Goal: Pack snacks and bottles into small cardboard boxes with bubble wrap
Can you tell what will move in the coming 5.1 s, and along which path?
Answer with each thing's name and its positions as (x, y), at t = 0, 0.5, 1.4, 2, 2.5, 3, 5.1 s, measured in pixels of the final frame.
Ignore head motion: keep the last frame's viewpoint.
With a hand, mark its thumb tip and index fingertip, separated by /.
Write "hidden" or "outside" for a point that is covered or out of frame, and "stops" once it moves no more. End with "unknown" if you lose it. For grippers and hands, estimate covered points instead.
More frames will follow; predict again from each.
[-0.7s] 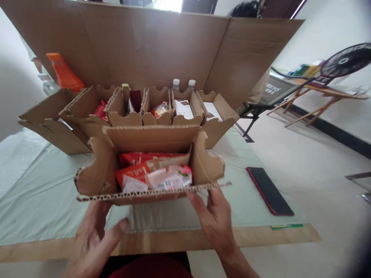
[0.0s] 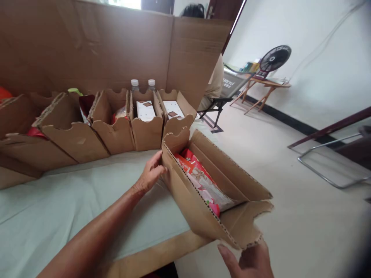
cardboard box with red and pink snack bags: (212, 193) (219, 191) (210, 122) (194, 113) stops
cardboard box with white chocolate carton: (176, 116) (176, 116) (176, 116) (176, 116) (187, 137) (208, 198) (146, 191)
left hand: (167, 172)/(172, 153) (179, 173)/(173, 156) (204, 185)/(200, 171) (203, 184)/(204, 176) (172, 191)/(178, 186) (168, 183)/(167, 159) (90, 211)/(98, 192)

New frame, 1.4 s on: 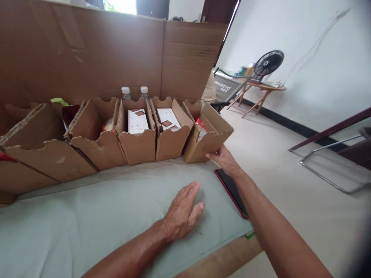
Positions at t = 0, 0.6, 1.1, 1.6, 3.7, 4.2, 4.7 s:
cardboard box with red and pink snack bags: (207, 131) (189, 123) stops
cardboard box with white chocolate carton: (170, 128) (170, 128) (181, 152) (208, 238) (134, 221) (140, 215) (198, 191)
left hand: (203, 207)/(199, 186) (202, 205)/(203, 192) (165, 216)/(172, 209) (157, 215)/(157, 180) (55, 258)/(74, 222) (74, 264)/(78, 232) (161, 214)/(157, 180)
right hand: (205, 154)/(208, 141) (208, 135)/(207, 127) (196, 171)/(189, 170) outside (165, 266)/(175, 239) unknown

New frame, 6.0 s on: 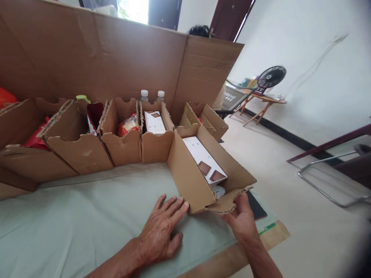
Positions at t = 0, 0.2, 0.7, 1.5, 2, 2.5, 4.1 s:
cardboard box with white chocolate carton: (208, 171) (209, 172) (205, 166) (210, 171) (200, 156) (188, 137) (174, 130)
cardboard box with white chocolate carton: (157, 132) (157, 132) (157, 132) (157, 132) (157, 132) (157, 132) (149, 180)
left hand: (174, 238)/(189, 205) (174, 239)/(190, 205) (175, 237)/(190, 205) (174, 244)/(191, 208) (175, 239)/(188, 203) (179, 241)/(186, 215) (95, 216)/(95, 190)
right hand: (216, 208)/(223, 189) (219, 199)/(225, 185) (218, 192)/(224, 182) (212, 204)/(221, 197) (200, 182)/(209, 177) (182, 171)/(181, 164) (169, 216)/(175, 193)

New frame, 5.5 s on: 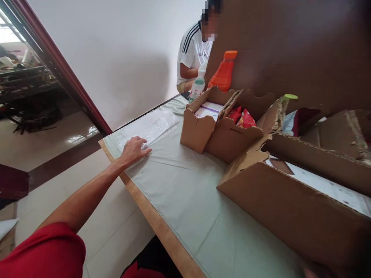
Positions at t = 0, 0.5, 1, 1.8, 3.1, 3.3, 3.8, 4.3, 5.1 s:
bubble wrap sheet: (152, 131) (150, 130) (177, 169) (199, 245) (196, 202) (196, 206) (192, 206) (195, 212) (200, 214)
left hand: (149, 148)/(147, 143) (146, 144)/(145, 139) (176, 206)/(181, 207) outside/(197, 273) (178, 217)/(184, 200) (182, 248)/(190, 231) (178, 223)/(183, 211) (181, 216)/(184, 206) (183, 212)/(181, 195)

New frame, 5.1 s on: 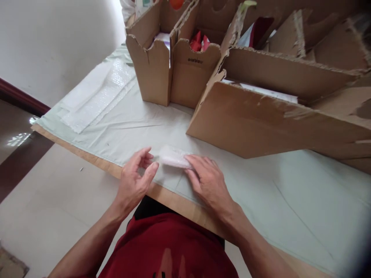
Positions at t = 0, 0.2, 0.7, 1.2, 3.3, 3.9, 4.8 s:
cardboard box with white chocolate carton: (270, 104) (270, 104) (270, 104) (270, 104) (292, 189) outside outside
bubble wrap sheet: (175, 158) (177, 176) outside (358, 109) hidden hidden hidden
left hand: (158, 161)/(154, 148) (173, 180)/(166, 155) (200, 188)/(200, 163) (205, 195)/(218, 187) (198, 178)/(186, 149) (244, 181)/(243, 159) (286, 208)/(296, 165)
right hand: (188, 168)/(182, 159) (191, 184)/(184, 175) outside outside (305, 216)/(297, 193) (348, 272)/(356, 248) (342, 217)/(336, 216)

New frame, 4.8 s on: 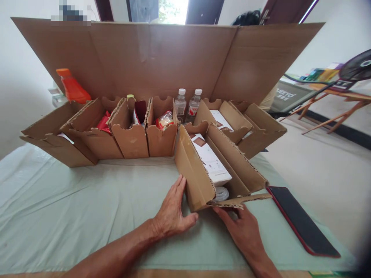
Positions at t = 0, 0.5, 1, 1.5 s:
cardboard box with white chocolate carton: (213, 168) (194, 136) (190, 125) (190, 125)
left hand: (194, 216)/(186, 177) (185, 209)/(181, 176) (184, 208)/(187, 183) (185, 208)/(189, 184)
right hand: (217, 204)/(220, 204) (196, 160)/(206, 162) (190, 165)/(187, 157) (166, 136)/(163, 126)

